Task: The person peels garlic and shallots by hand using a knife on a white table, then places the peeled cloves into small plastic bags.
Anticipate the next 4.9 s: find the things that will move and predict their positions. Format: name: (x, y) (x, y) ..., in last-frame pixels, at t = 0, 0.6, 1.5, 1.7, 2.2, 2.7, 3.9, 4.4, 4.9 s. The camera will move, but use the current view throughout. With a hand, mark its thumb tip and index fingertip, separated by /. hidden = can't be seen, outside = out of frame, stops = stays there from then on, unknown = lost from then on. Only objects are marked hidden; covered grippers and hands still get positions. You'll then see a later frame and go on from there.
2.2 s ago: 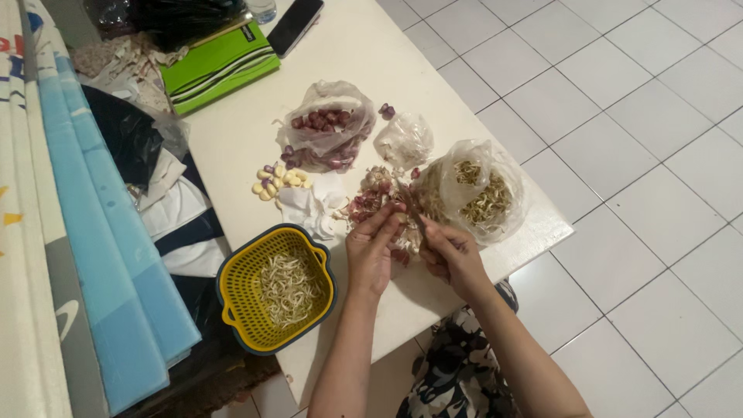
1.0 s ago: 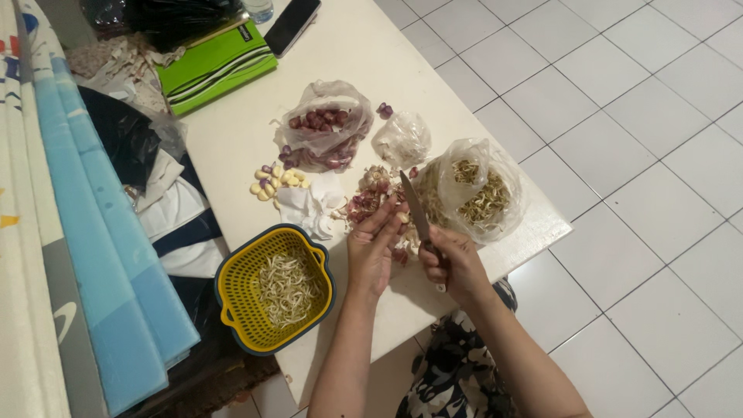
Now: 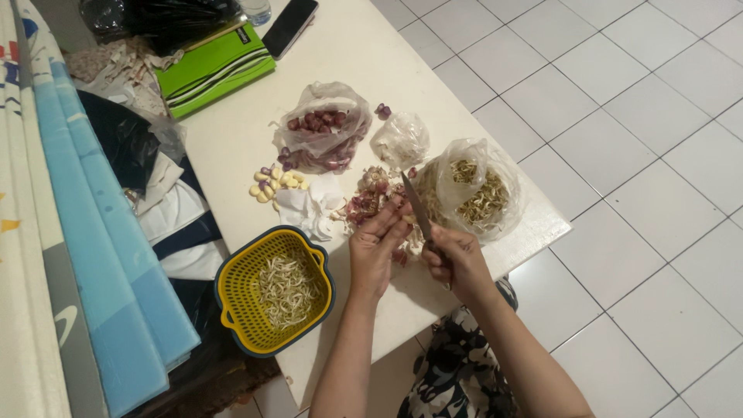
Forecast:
small kitchen knife: (425, 228) (424, 229) (434, 225) (443, 228) (453, 216) (468, 213) (436, 207) (452, 204) (419, 213)
left hand: (403, 224)/(396, 199) (399, 225)/(393, 199) (355, 223)/(352, 186) (303, 175)/(305, 164) (289, 172)/(292, 173) (411, 258)/(422, 246) (396, 226)/(395, 216) (400, 230)/(401, 218) (391, 229)/(394, 214)
right hand: (439, 232)/(428, 245) (436, 228)/(424, 243) (430, 238)/(428, 225) (430, 237)/(438, 235) (445, 233)/(440, 223) (453, 228)/(450, 216) (416, 228)/(416, 221) (434, 213)/(432, 206) (430, 233)/(420, 206)

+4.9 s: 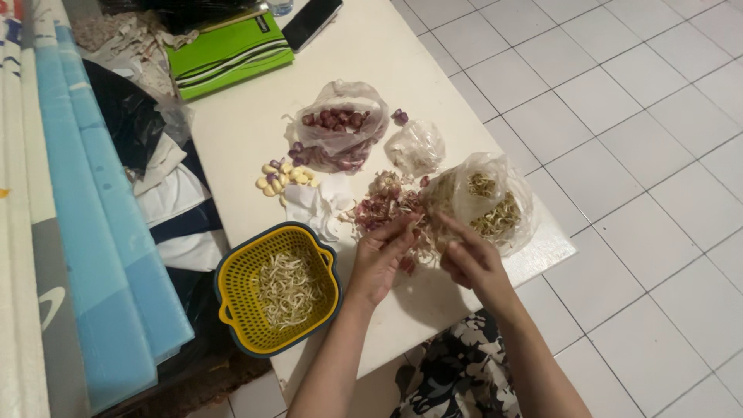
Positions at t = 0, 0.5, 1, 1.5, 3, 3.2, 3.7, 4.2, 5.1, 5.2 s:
small kitchen knife: (438, 223) (425, 239) (436, 240) (445, 225) (423, 249) (424, 250) (421, 244) (436, 238) (419, 239) (421, 237)
garlic clove: (414, 221) (418, 234) (413, 231) (414, 229) (417, 229) (417, 230) (414, 233) (417, 233) (414, 241) (415, 241)
left hand: (405, 237)/(409, 221) (411, 242)/(416, 229) (409, 237)/(411, 214) (412, 238)/(408, 211) (414, 239)/(375, 193) (415, 238)/(368, 190) stops
right hand: (448, 246)/(438, 216) (440, 253)/(430, 232) (451, 245)/(431, 249) (459, 243)/(447, 215) (431, 265)/(428, 227) (432, 263)/(427, 229) (428, 262)/(426, 230) (451, 245)/(429, 246) (428, 254)/(429, 231) (430, 252)/(429, 229)

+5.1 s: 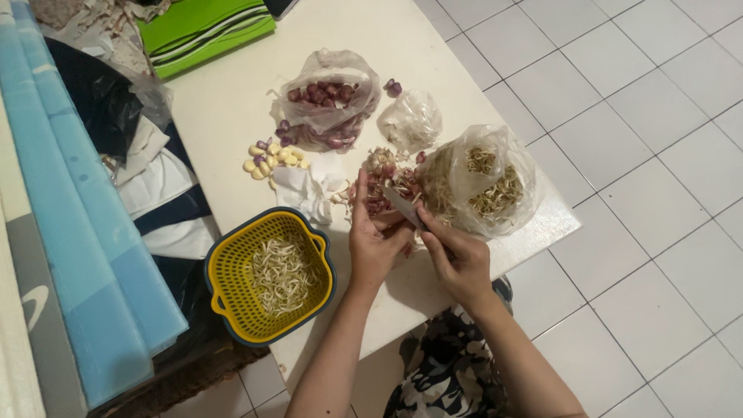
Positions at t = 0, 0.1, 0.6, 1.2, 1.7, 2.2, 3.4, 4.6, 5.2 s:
small kitchen knife: (416, 221) (418, 218) (440, 214) (440, 216) (434, 227) (441, 223) (495, 222) (447, 194) (455, 192)
left hand: (413, 223)/(360, 172) (412, 224)/(360, 173) (406, 218)/(354, 175) (404, 220)/(373, 177) (394, 213)/(400, 207) (399, 206)/(407, 207) (408, 227)/(419, 215) (412, 219)/(408, 190) (404, 208)/(403, 193)
right hand: (425, 236)/(425, 211) (427, 233)/(425, 209) (454, 224)/(431, 210) (442, 228)/(442, 200) (442, 234)/(431, 208) (450, 237)/(439, 211) (499, 235)/(484, 211) (423, 208)/(423, 200) (427, 206)/(425, 200)

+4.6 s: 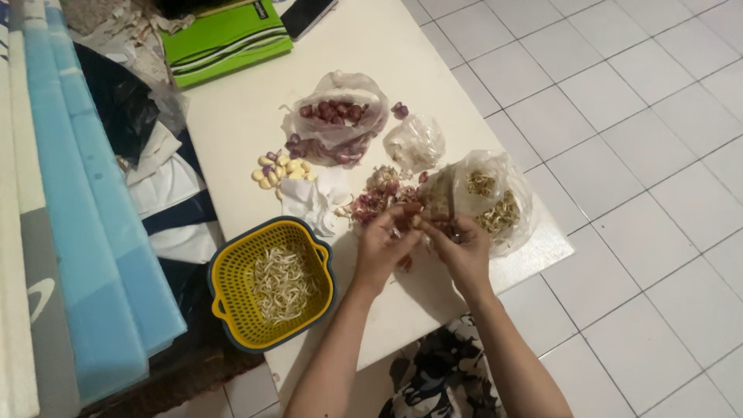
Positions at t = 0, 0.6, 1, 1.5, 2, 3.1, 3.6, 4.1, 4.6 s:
small kitchen knife: (452, 214) (459, 213) (451, 232) (425, 230) (422, 233) (421, 225) (437, 217) stops
garlic clove: (417, 222) (411, 215) (401, 209) (412, 214) (413, 215) (409, 213) (414, 217) stops
left hand: (417, 236)/(414, 209) (409, 225)/(408, 211) (399, 216)/(401, 198) (409, 224)/(408, 210) (410, 227)/(408, 211) (414, 224)/(409, 206) (407, 221)/(411, 202) (415, 225)/(420, 206) (420, 233)/(419, 201)
right hand: (428, 227)/(427, 219) (432, 224)/(430, 219) (439, 240)/(436, 231) (427, 238)/(422, 208) (427, 236)/(420, 215) (432, 232)/(413, 233) (450, 222)/(441, 238) (451, 218)/(429, 211) (453, 222)/(434, 212)

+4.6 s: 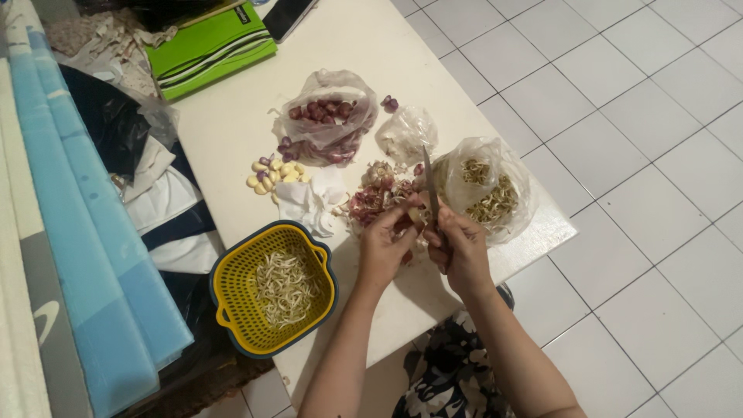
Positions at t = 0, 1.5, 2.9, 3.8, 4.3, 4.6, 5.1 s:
small kitchen knife: (434, 208) (429, 222) (433, 221) (413, 227) (412, 225) (420, 227) (435, 219)
garlic clove: (414, 215) (404, 211) (403, 206) (399, 215) (398, 216) (406, 216) (397, 209)
left hand: (416, 228)/(413, 196) (410, 222)/(394, 190) (398, 220)/(399, 202) (390, 219)/(397, 212) (391, 218)/(402, 213) (394, 219)/(403, 214) (387, 212)/(393, 210)
right hand: (449, 215)/(428, 206) (442, 228)/(423, 218) (444, 224)/(430, 217) (418, 240)/(416, 210) (421, 239)/(415, 214) (429, 231)/(417, 214) (434, 233)/(439, 200)

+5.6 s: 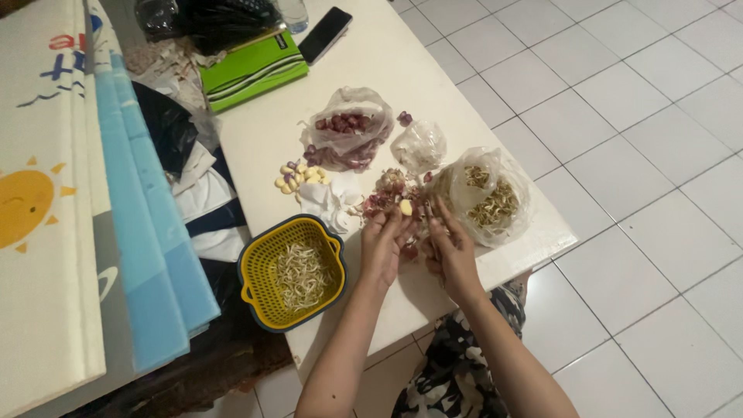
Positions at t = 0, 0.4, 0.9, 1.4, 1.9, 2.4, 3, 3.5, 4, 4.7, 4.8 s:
small kitchen knife: (432, 216) (448, 213) (454, 224) (455, 220) (433, 208) (415, 222) stops
garlic clove: hidden hidden hidden (435, 223) (409, 207) (398, 213) (404, 206) (406, 208) stops
left hand: (397, 211)/(402, 207) (392, 216)/(390, 216) (309, 170)/(301, 166) (425, 229)/(422, 218) (402, 211)/(407, 196) (400, 208)/(411, 200) (400, 209)/(407, 201) (400, 211)/(407, 205) stops
right hand: (434, 223)/(437, 197) (452, 220)/(445, 220) (447, 236)/(450, 226) (441, 227)/(441, 224) (435, 220)/(433, 194) (418, 234)/(420, 204) (417, 236)/(415, 213) (419, 235)/(416, 218) (417, 237)/(419, 212) stops

